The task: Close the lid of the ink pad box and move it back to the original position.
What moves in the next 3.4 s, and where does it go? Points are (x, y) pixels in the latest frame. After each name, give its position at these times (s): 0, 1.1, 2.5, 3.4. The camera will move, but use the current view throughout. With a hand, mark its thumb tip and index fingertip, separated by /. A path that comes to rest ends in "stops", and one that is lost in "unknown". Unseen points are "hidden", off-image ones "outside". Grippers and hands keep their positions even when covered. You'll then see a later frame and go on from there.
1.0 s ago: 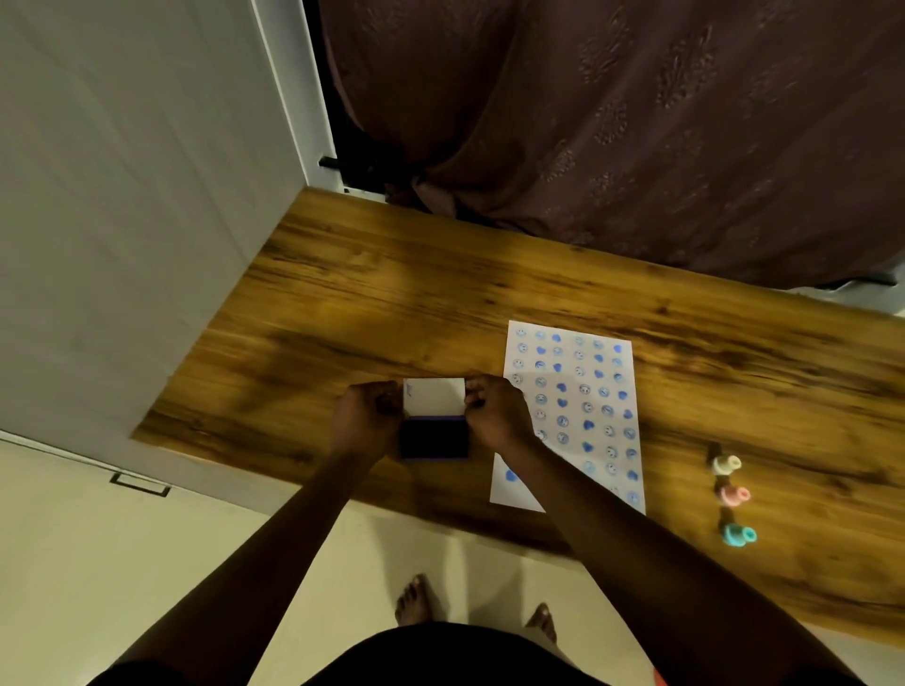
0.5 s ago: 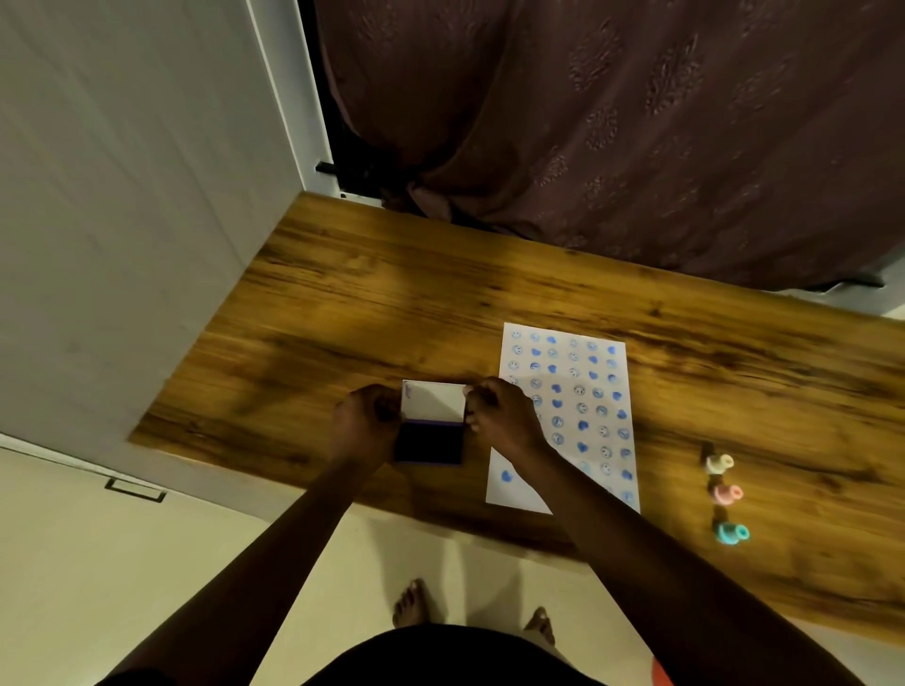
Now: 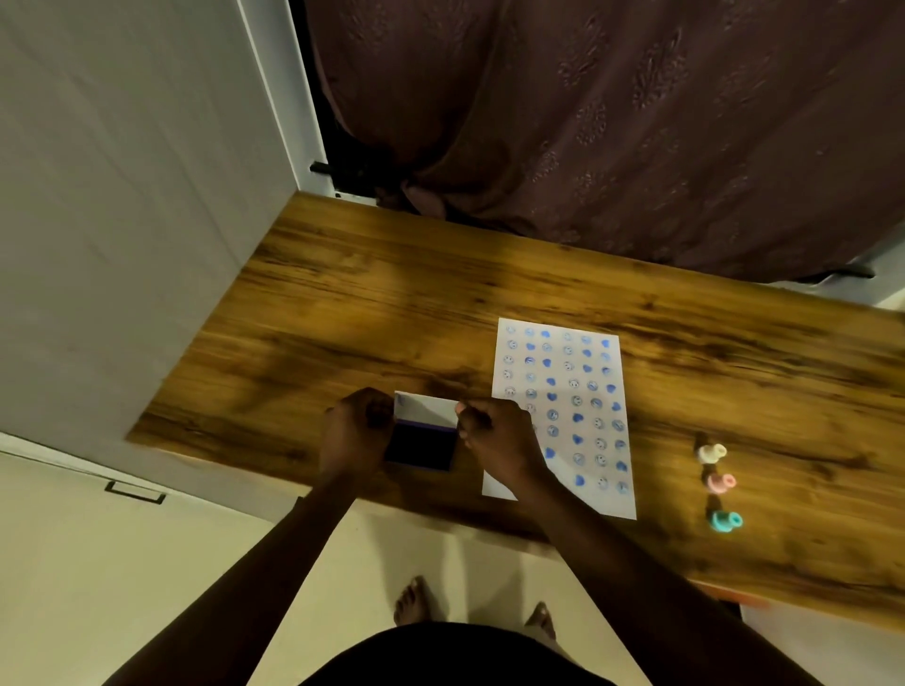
ink pad box with white lid: (423, 431) (419, 451) (684, 407) (697, 410)
left hand: (392, 412)/(387, 401) (395, 445)/(389, 424) (653, 400)/(643, 377) (676, 404)/(666, 386)
right hand: (459, 402)/(457, 416) (450, 456)/(449, 433) (729, 420)/(726, 406) (737, 417)/(730, 409)

